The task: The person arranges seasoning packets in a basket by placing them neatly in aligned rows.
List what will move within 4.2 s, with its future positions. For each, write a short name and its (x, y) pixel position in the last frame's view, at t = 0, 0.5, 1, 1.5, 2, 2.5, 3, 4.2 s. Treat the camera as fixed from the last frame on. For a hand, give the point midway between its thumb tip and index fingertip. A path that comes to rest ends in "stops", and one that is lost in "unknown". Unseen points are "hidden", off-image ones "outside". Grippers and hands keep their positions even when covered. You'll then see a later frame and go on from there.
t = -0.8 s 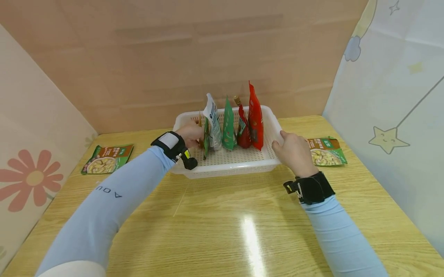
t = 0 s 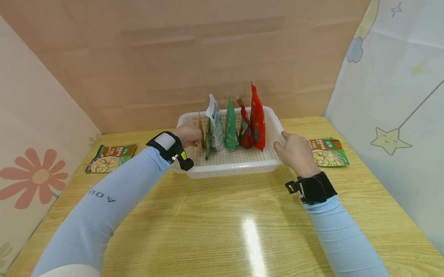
green and brown soup mix packet: (328, 152) (328, 152) (328, 152) (328, 152) (328, 152) (312, 152) (311, 146) (262, 145)
left hand: (202, 139) (186, 121) (167, 127) (171, 139) (176, 141) (181, 141) (180, 140) (168, 133)
right hand: (285, 137) (285, 137) (285, 136) (323, 128) (347, 150) (349, 150) (346, 138) (304, 120)

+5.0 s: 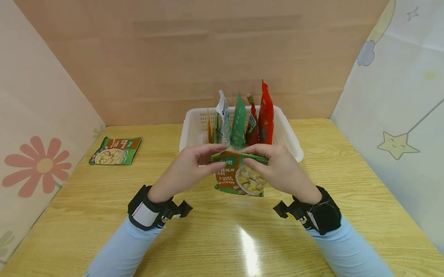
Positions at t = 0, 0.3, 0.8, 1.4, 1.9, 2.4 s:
green and brown soup mix packet: (240, 174) (234, 179) (218, 158) (215, 153) (224, 141) (213, 153)
left hand: (230, 157) (228, 168) (201, 144) (199, 138) (201, 129) (215, 141)
right hand: (245, 159) (238, 167) (247, 153) (224, 169) (240, 151) (234, 158)

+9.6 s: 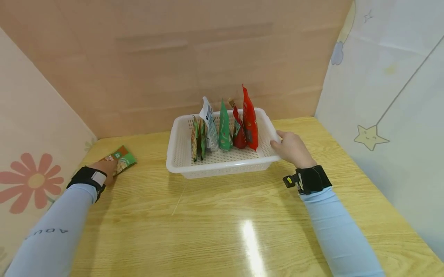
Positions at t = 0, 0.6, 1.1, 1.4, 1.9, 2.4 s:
green and brown soup mix packet: (118, 162) (118, 160) (113, 145) (108, 134) (139, 111) (171, 110)
right hand: (279, 136) (279, 136) (279, 137) (279, 136) (279, 135) (256, 131)

